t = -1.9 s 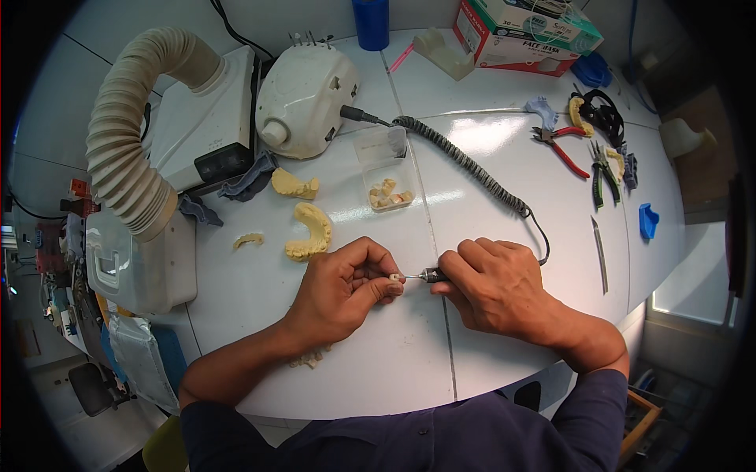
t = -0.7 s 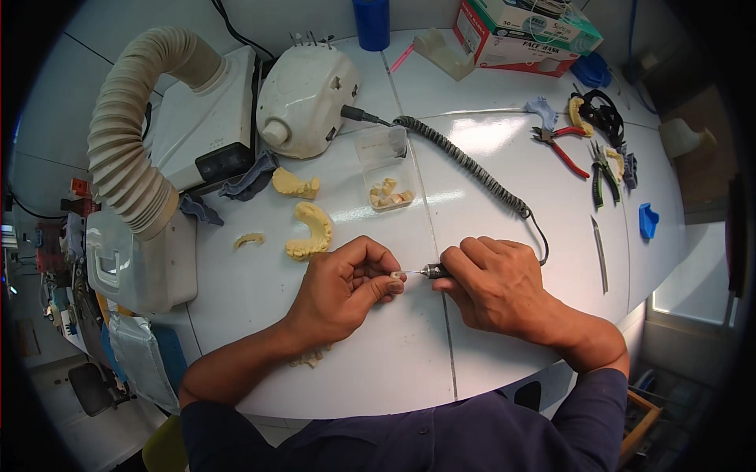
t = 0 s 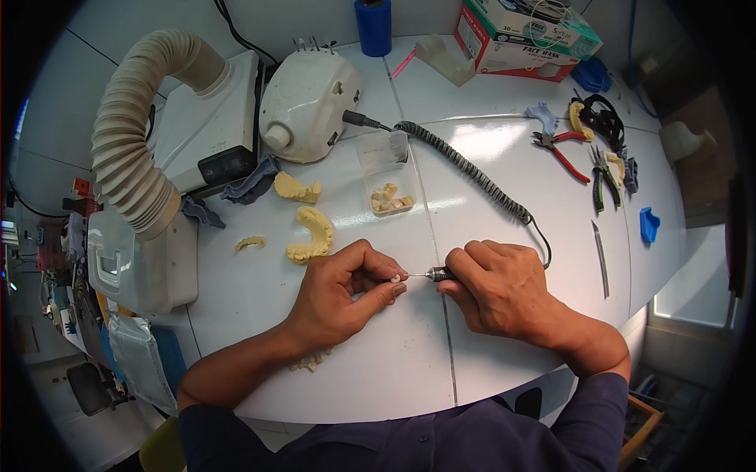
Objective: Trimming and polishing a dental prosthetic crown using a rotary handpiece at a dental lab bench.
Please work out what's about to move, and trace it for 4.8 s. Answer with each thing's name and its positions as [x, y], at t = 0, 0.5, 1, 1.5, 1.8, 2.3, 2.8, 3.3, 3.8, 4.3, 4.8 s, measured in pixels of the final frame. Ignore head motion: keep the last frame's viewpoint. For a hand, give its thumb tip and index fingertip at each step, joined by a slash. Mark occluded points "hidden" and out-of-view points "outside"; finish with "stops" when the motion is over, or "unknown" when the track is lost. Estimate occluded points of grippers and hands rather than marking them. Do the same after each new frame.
left hand: [394, 288]/[386, 276] [395, 284]/[385, 274] [398, 284]/[386, 275] [397, 284]/[386, 276] [395, 283]/[387, 275] [395, 283]/[388, 274] [396, 282]/[391, 273] [396, 275]/[397, 266] stops

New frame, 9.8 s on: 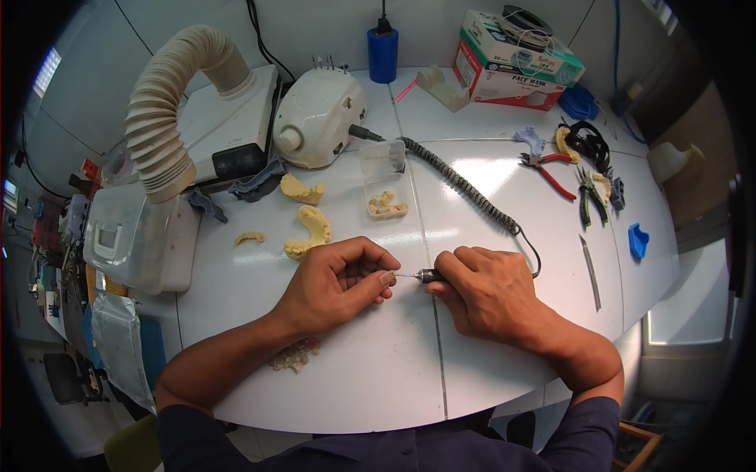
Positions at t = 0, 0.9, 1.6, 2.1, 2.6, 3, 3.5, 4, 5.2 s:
left hand: [386, 278]/[393, 268] [388, 278]/[393, 269] [386, 279]/[387, 271] [387, 284]/[380, 276] stops

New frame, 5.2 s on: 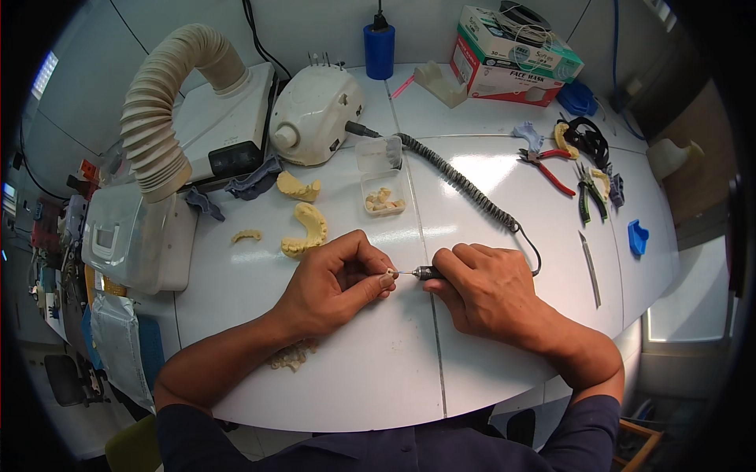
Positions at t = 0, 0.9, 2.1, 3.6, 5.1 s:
dental rotary handpiece with coiled cord: [429, 273] [429, 274] [450, 204] [449, 174] [449, 229]
left hand: [386, 282]/[378, 272] [387, 281]/[384, 245] [398, 266]/[392, 255] [385, 243]/[394, 232] [394, 272]/[395, 242]
right hand: [427, 284]/[449, 274] [426, 286]/[447, 274] [447, 211]/[466, 210] [444, 177]/[464, 183] [433, 264]/[422, 237]

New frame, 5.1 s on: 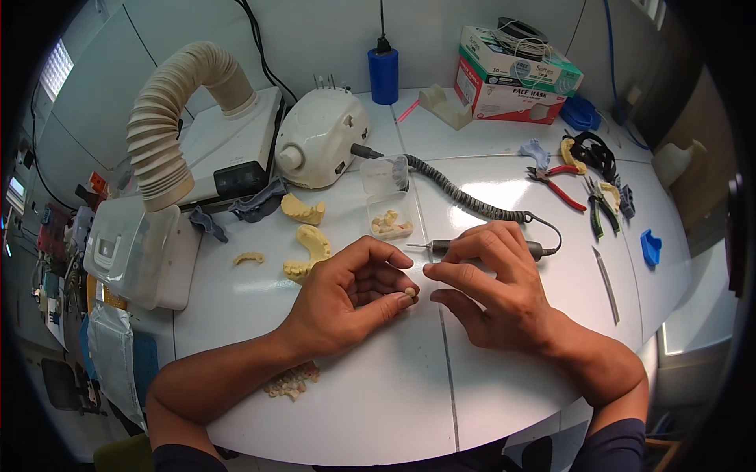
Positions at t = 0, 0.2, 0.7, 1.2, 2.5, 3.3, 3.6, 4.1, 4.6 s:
small ivory dental crown: [410, 291] [408, 303] [422, 308] hidden [396, 269] [380, 203] hidden hidden hidden
left hand: [402, 298]/[402, 267] [402, 315]/[409, 269] [408, 309]/[412, 276] [410, 319]/[412, 314] [389, 276]/[389, 268] [376, 204]/[366, 195] [360, 221]/[361, 206] [286, 338]/[282, 329] [280, 354]/[281, 345]
right hand: [443, 289]/[431, 259] [433, 308]/[412, 299] [429, 309]/[439, 298] [427, 314]/[432, 309] [434, 270]/[438, 257] [449, 239]/[452, 230] [447, 242]/[451, 233] [446, 250]/[444, 242] [450, 245]/[446, 240]

